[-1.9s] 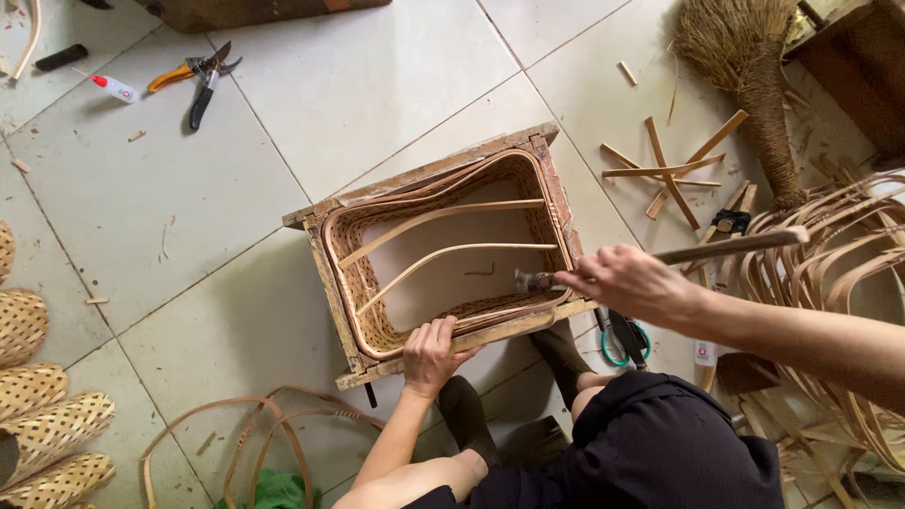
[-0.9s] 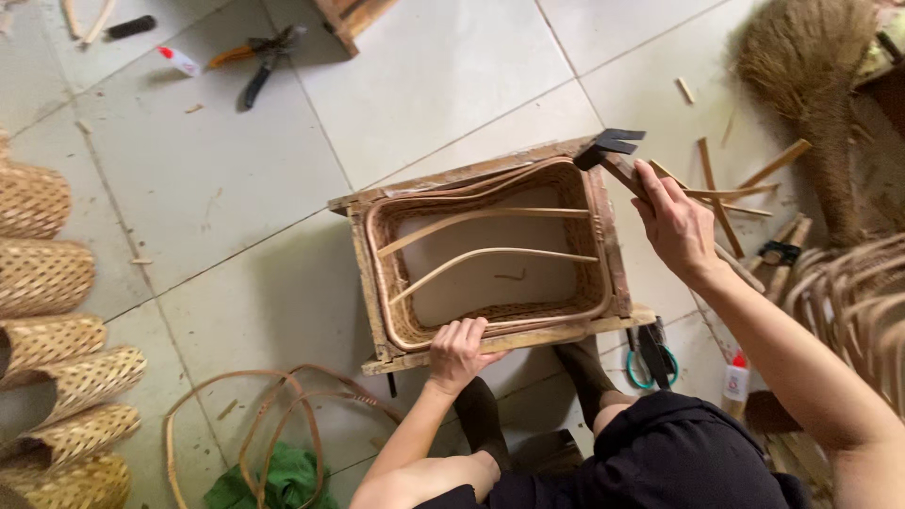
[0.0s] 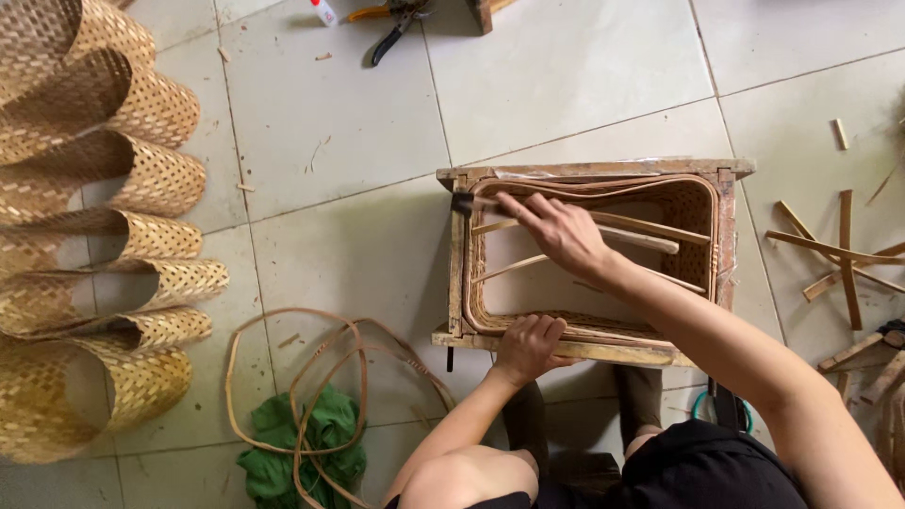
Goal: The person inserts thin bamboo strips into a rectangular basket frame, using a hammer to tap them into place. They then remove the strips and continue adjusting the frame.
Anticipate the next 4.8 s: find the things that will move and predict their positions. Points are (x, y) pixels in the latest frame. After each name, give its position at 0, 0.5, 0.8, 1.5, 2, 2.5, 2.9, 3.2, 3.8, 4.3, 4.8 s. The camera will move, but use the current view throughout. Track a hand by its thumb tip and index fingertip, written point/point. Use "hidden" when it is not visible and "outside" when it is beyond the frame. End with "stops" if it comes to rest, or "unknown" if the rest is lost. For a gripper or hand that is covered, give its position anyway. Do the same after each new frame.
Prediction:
wooden-handled hammer: (554, 222) (583, 211) (580, 212) (610, 282) (789, 388) (798, 375) stops
left hand: (578, 362)/(558, 326) (583, 359)/(557, 328) (580, 359)/(556, 326) (573, 360)/(558, 322) (466, 311)/(462, 308) (457, 308)/(455, 307) (455, 314)/(453, 317) (454, 314)/(454, 318) (559, 380)/(560, 334) (568, 388)/(566, 351) (589, 388)/(583, 356)
right hand: (535, 216)/(504, 184) (559, 202)/(539, 165) (555, 202)/(529, 167) (597, 284)/(577, 252) (778, 371)/(793, 359) (584, 330)/(568, 313) (532, 334)/(531, 329) (536, 327)/(534, 324) (632, 388)/(615, 344) (741, 301)/(736, 283) (784, 221)/(783, 215)

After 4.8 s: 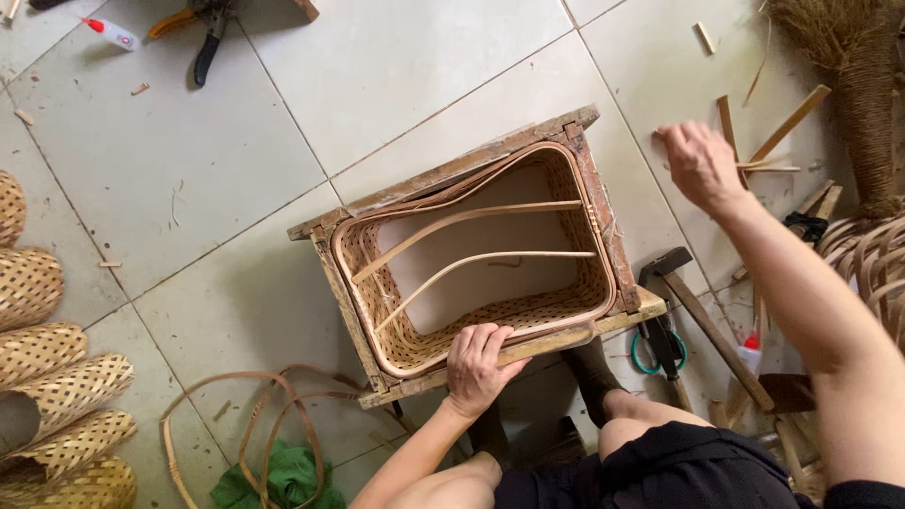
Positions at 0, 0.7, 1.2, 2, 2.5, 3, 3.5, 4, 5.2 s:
thin bamboo strip: (728, 158) (555, 254) (552, 260) (546, 253) (546, 255) (549, 251) (550, 255) (544, 240) (544, 240)
thin bamboo strip: (733, 153) (733, 153) (733, 153) (733, 153) (733, 153) (733, 153) (733, 153) (731, 159) (511, 259)
left hand: (523, 359)/(507, 331) (524, 358)/(510, 328) (526, 358)/(507, 327) (461, 202)/(440, 185) (472, 187)/(450, 165) (470, 180)/(455, 168) (470, 182)/(452, 174) (507, 372)/(487, 341) (507, 362)/(489, 340)
right hand: (668, 134)/(666, 127) (521, 146)/(522, 162) (513, 168)/(514, 176) (507, 167)/(513, 180) (509, 171)/(516, 175) (516, 175)/(518, 176) (511, 176)/(512, 170) (712, 114)/(737, 78) (487, 180)/(483, 183)

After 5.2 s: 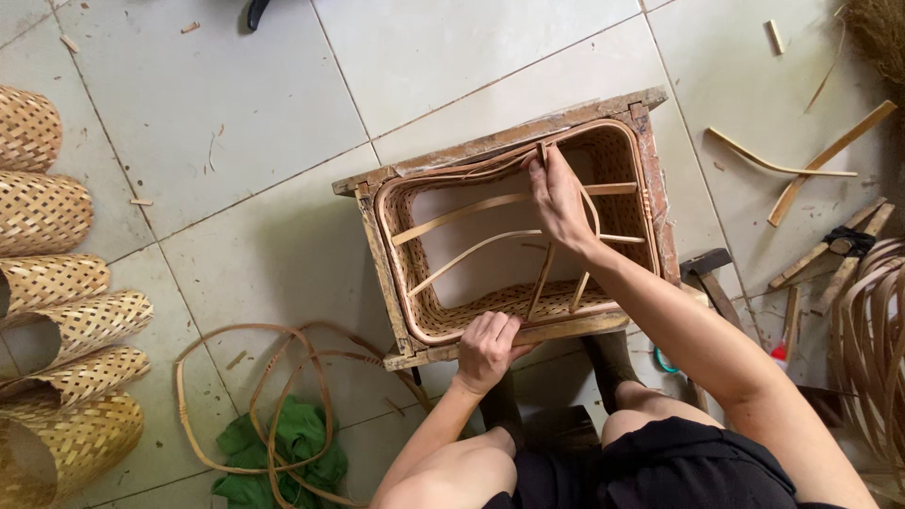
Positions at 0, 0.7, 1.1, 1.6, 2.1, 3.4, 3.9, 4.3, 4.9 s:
thin bamboo strip: (778, 168) (778, 168) (778, 168) (778, 168) (778, 168) (778, 168) (778, 168) (778, 168) (697, 55)
left hand: (532, 345)/(516, 321) (491, 176)/(488, 158) (494, 164)/(491, 153) (498, 163)/(494, 154) (483, 163)/(478, 154) (496, 307)/(481, 279) (500, 349)/(497, 319) (513, 359)/(505, 330) (527, 365)/(518, 333)
right hand: (535, 160)/(530, 163) (531, 174)/(537, 174) (530, 173)/(537, 174) (532, 184)/(535, 178) (519, 175)/(527, 160) (520, 291)/(495, 274) (519, 343)/(500, 325) (710, 125)/(727, 100) (695, 49)/(679, 66)

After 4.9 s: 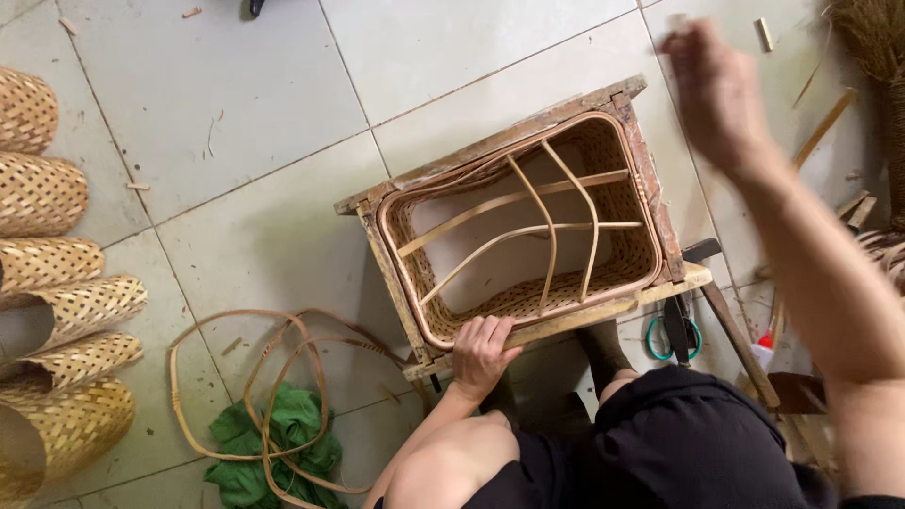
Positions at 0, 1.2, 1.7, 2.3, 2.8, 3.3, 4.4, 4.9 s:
thin bamboo strip: (686, 49) (523, 245) (528, 247) (521, 243) (516, 235) stops
thin bamboo strip: (806, 150) (806, 150) (806, 150) (806, 150) (806, 150) (805, 177) (494, 254) (508, 256)
left hand: (520, 351)/(511, 320) (470, 183)/(460, 161) (468, 169)/(462, 165) (453, 172)/(449, 164) (418, 187)/(428, 180) (429, 197)/(423, 194) (440, 180)/(436, 177) (439, 179)/(437, 174)
right hand: (684, 44)/(669, 61) (492, 175)/(497, 173) (500, 186)/(499, 182) (489, 184)/(491, 169) (456, 175)/(446, 152) (805, 186)/(816, 177) (456, 193)/(463, 191) (476, 197)/(476, 195)

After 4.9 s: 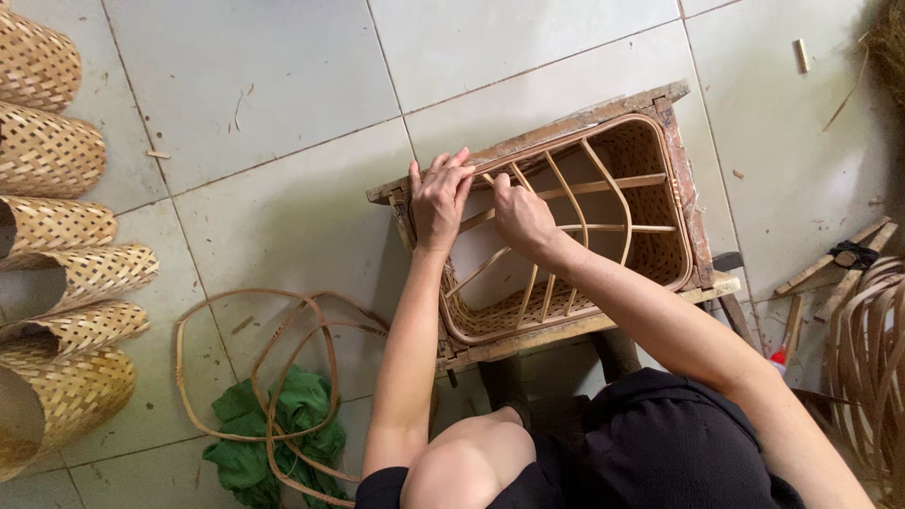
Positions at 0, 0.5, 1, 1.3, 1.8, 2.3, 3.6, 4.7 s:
wooden-handled hammer: (740, 322) (740, 322) (722, 306) (744, 305) (597, 235) (525, 221) (568, 193) (730, 197)
thin bamboo strip: (534, 257) (527, 256) (525, 238) stops
left hand: (470, 175)/(469, 170) (469, 172)/(469, 169) (416, 244)/(392, 237) (440, 299)/(407, 281) (454, 298)/(438, 287) (455, 300)/(437, 293) (453, 302)/(436, 300) (449, 311)/(437, 310)
right hand: (504, 197)/(505, 194) (491, 210)/(483, 178) (694, 298)/(719, 284) (715, 286)/(731, 279) (571, 239)/(545, 210) (478, 228)/(454, 195) (522, 175)/(502, 136) (693, 169)/(709, 125)

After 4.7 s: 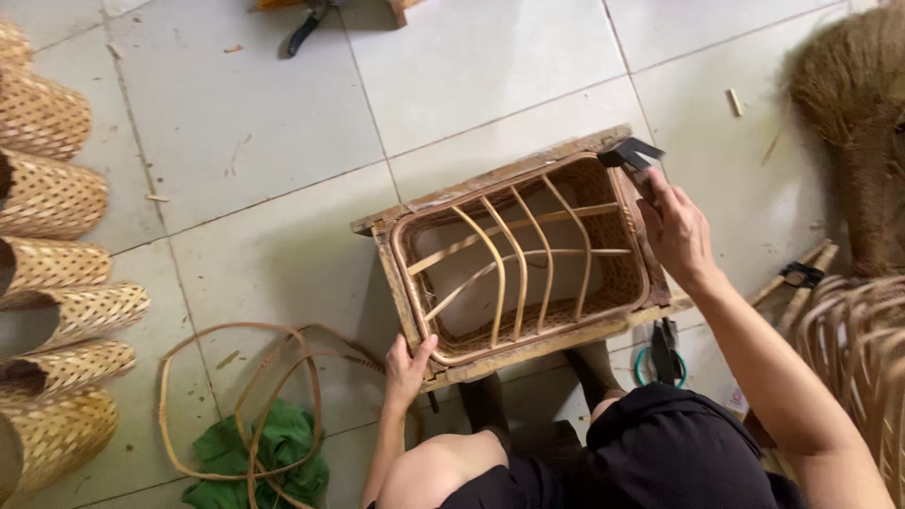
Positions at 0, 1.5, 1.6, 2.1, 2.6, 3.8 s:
wooden-handled hammer: (674, 222) (717, 379) (684, 367) (627, 345) (559, 350) (685, 183)
left hand: (433, 339)/(422, 340) (431, 356)/(417, 340) (432, 354)/(419, 341) (436, 350)/(411, 324) (396, 343)/(412, 327) (396, 295)/(400, 290)
right hand: (645, 200)/(653, 162) (682, 370)/(671, 333) (662, 371)/(645, 339) (598, 363)/(552, 347) (542, 357)/(493, 342) (665, 190)/(676, 171)

